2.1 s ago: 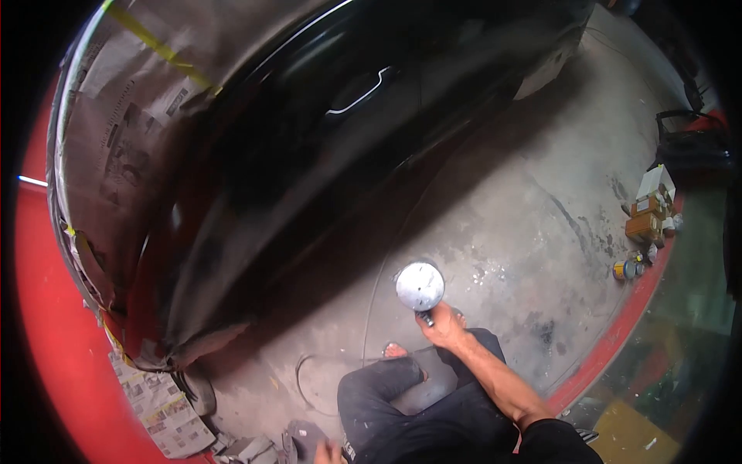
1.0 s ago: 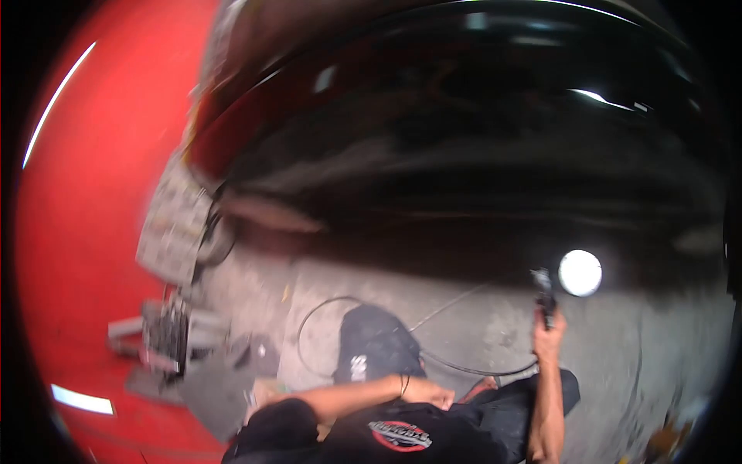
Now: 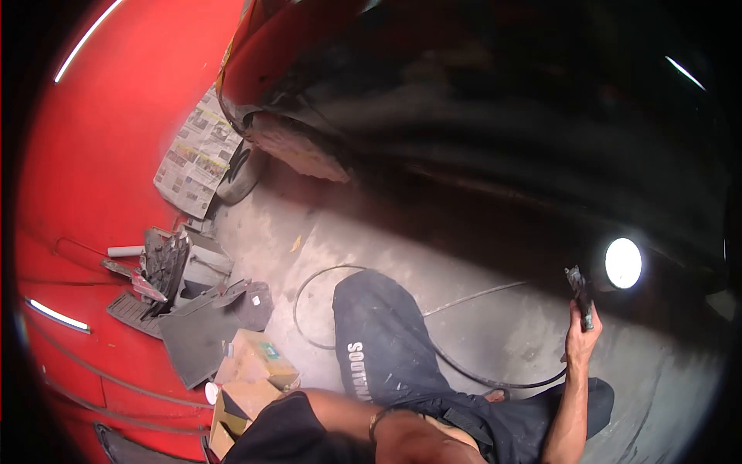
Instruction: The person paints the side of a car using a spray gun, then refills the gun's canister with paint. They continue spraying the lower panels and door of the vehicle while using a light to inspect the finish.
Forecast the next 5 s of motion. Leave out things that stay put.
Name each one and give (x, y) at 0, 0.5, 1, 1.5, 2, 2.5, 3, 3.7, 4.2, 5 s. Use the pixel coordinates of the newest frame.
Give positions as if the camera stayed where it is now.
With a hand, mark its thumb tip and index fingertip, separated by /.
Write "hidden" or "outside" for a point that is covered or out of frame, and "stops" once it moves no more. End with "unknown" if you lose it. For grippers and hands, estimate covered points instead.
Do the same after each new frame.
paint spray gun with metal cup: (596, 278) (575, 285) (547, 292) (546, 294) (543, 295) (606, 310) (678, 405) (728, 226) hidden hidden
left hand: outside (381, 294)/(376, 282) (381, 285)/(370, 284) (383, 286)/(371, 285) (386, 286)/(374, 284) (437, 271)/(427, 264) (458, 266)/(450, 260) (435, 277)/(428, 270) (427, 281)/(420, 274) (439, 274)/(432, 267)
right hand: (576, 304)/(577, 300) (554, 321)/(559, 307) (541, 330)/(546, 311) (541, 332)/(546, 312) (536, 335)/(543, 315) (581, 332)/(577, 332) (671, 394)/(654, 395) (729, 227)/(716, 208) unknown

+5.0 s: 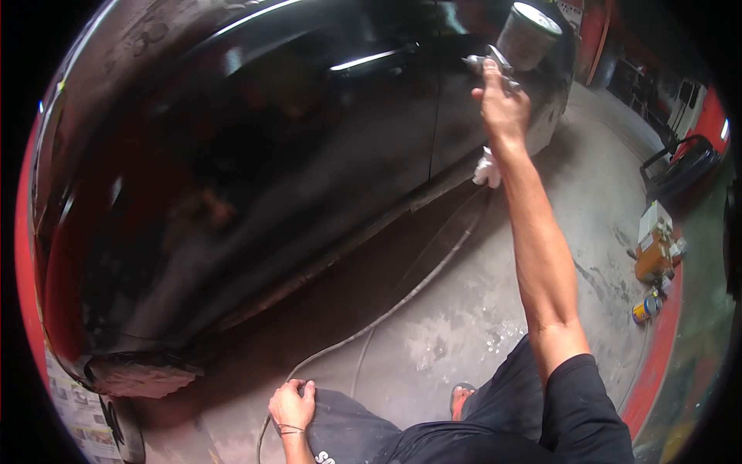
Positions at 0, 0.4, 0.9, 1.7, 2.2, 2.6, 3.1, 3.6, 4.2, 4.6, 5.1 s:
paint spray gun with metal cup: (507, 56) outside (478, 4) (472, 14) (534, 93) outside outside (536, 44) (535, 63) (515, 28) outside
black air hose: (365, 331) (365, 331) (365, 331) (365, 331) (458, 386) (406, 397) (404, 391) (425, 405) (434, 393) (437, 397) (438, 377)
left hand: (311, 385)/(302, 385) (317, 373)/(308, 375) (309, 385)/(300, 387) (347, 386)/(331, 382) (451, 399)/(447, 382) (396, 406)/(386, 400) (382, 405)/(369, 397) (406, 413)/(399, 407) (413, 406)/(406, 390) (419, 410)/(405, 403) (410, 393)/(402, 388)
right hand: (486, 62)/(478, 69) outside/(416, 18) (458, 18)/(466, 33) (463, 31)/(458, 42) (524, 111)/(493, 124) outside outside (558, 71)/(526, 70) (555, 94)/(523, 99) (539, 58)/(505, 55) outside

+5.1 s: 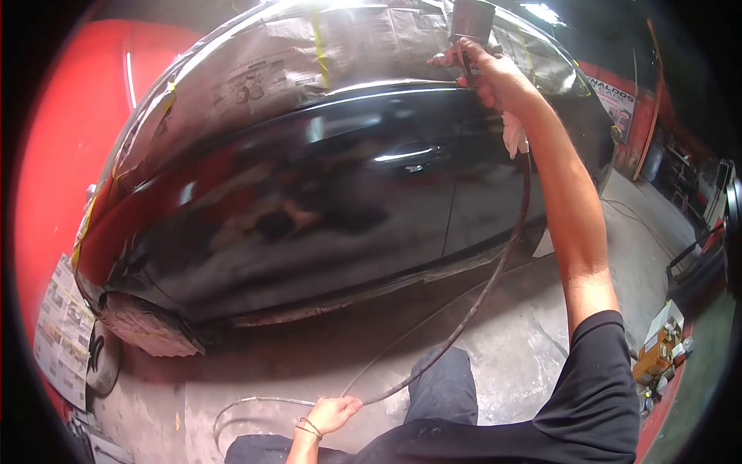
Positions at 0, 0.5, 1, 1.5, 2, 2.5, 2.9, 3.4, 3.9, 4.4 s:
paint spray gun with metal cup: (466, 41) (506, 53) (319, 55) (136, 130) (109, 172) (300, 81) (501, 71) (375, 83) (161, 153) (105, 218)
black air hose: (383, 397) (376, 410) (344, 435) (305, 429) (304, 422) (333, 425) (343, 417) (337, 436) (318, 438) (309, 425)
left hand: (360, 404)/(358, 404) (352, 410)/(355, 419) (326, 428)/(332, 438) (289, 431)/(302, 441) (289, 427)/(299, 434) (319, 425)/(323, 434) (324, 419)/(333, 429) (321, 436)/(324, 443) (304, 441)/(310, 444) (296, 430)/(303, 437)
right hand: (466, 41)/(460, 64) (492, 63)/(510, 71) (311, 67)/(344, 86) (129, 143)/(148, 144) (104, 179)/(124, 187) (288, 94)/(310, 110) (479, 76)/(485, 96) (363, 94)/(382, 129) (153, 165)/(184, 183) (98, 225)/(123, 237)

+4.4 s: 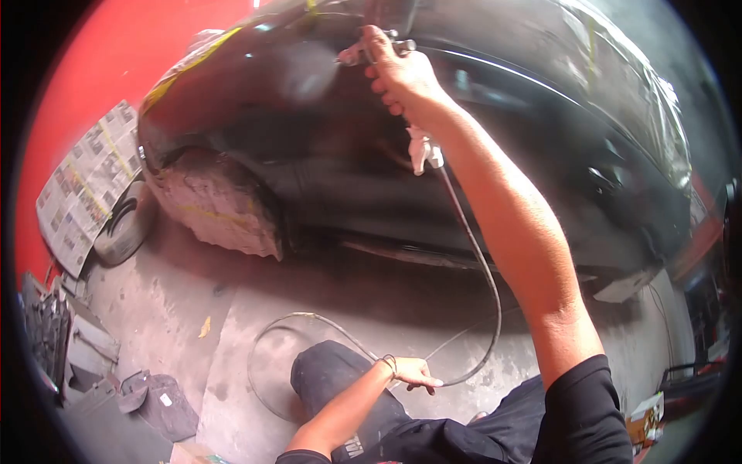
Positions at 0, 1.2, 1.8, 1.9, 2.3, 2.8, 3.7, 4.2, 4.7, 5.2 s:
paint spray gun with metal cup: (381, 32) (678, 216) (608, 165) (584, 147) (440, 82) (425, 101) (646, 190) (661, 221) (590, 159) (414, 152)
black air hose: (454, 382) (492, 394) (458, 404) (454, 403) (449, 394) (456, 391) (490, 396) (485, 403) (466, 409) (464, 393)
left hand: (442, 385)/(430, 393) (484, 394)/(468, 400) (440, 406)/(430, 404) (438, 405)/(426, 403) (433, 399)/(424, 398) (440, 395)/(428, 396) (479, 396)/(462, 396) (474, 402)/(458, 404) (451, 409)/(440, 410) (456, 396)/(444, 400)
right hand: (370, 29)/(378, 76) (667, 213)/(659, 228) (595, 175)/(585, 189) (571, 157)/(561, 175) (423, 95)/(424, 120) (405, 117)/(399, 117) (636, 192)/(627, 204) (650, 224)/(643, 227) (577, 165)/(567, 184) (404, 179)/(400, 191)

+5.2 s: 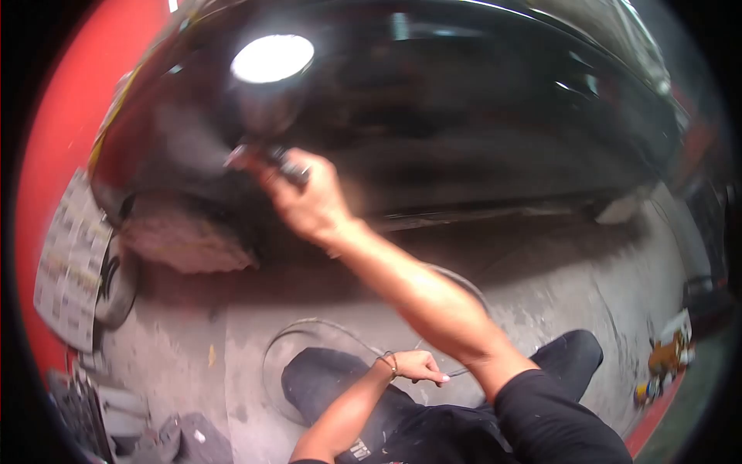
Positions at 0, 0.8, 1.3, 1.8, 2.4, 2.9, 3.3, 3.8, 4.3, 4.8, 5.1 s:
paint spray gun with metal cup: (267, 125) (593, 139) (650, 171) (572, 122) (301, 103) (317, 142) (464, 123) (598, 141) (641, 182) (552, 158) (421, 135)
black air hose: (456, 374) (477, 383) (487, 377) (471, 393) (460, 382) (460, 386) (471, 389) (478, 388) (476, 394) (462, 402) (458, 397)
left hand: (446, 381)/(435, 384) (465, 386)/(449, 385) (476, 381)/(460, 382) (456, 395)/(438, 396) (444, 389)/(432, 393) (444, 391)/(432, 393) (455, 388)/(441, 390) (466, 385)/(449, 388) (456, 391)/(445, 390) (440, 395)/(433, 391) (436, 394)/(431, 391)
right hand: (256, 165)/(274, 176) (583, 147)/(564, 164) (636, 163)/(624, 175) (558, 132)/(549, 155) (283, 133)/(293, 142) (303, 173)/(306, 177) (445, 144)/(443, 166) (584, 154)/(575, 167) (634, 186)/(622, 204) (542, 174)/(531, 195) (405, 160)/(411, 177)

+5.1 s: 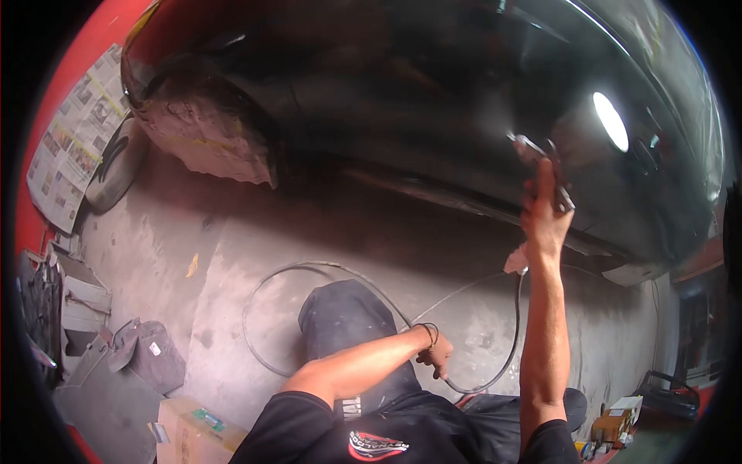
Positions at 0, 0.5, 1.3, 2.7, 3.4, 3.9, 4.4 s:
paint spray gun with metal cup: (563, 148) (345, 61) (573, 166) (581, 202) (358, 103) (491, 177) (603, 236)
black air hose: (459, 389) (386, 310) (463, 383) (464, 392) (393, 302) (463, 384) (467, 393)
left hand: (442, 380)/(434, 376) (446, 375)/(436, 371) (452, 375)/(442, 370) (455, 378)/(445, 373) (457, 368)/(441, 361) (455, 376)/(435, 367) (462, 381)/(446, 372)
right hand: (544, 162)/(533, 176) (330, 98)/(345, 112) (551, 181)/(545, 182) (563, 213)/(550, 228) (348, 141)/(362, 152) (470, 191)/(473, 210) (587, 241)/(575, 251)

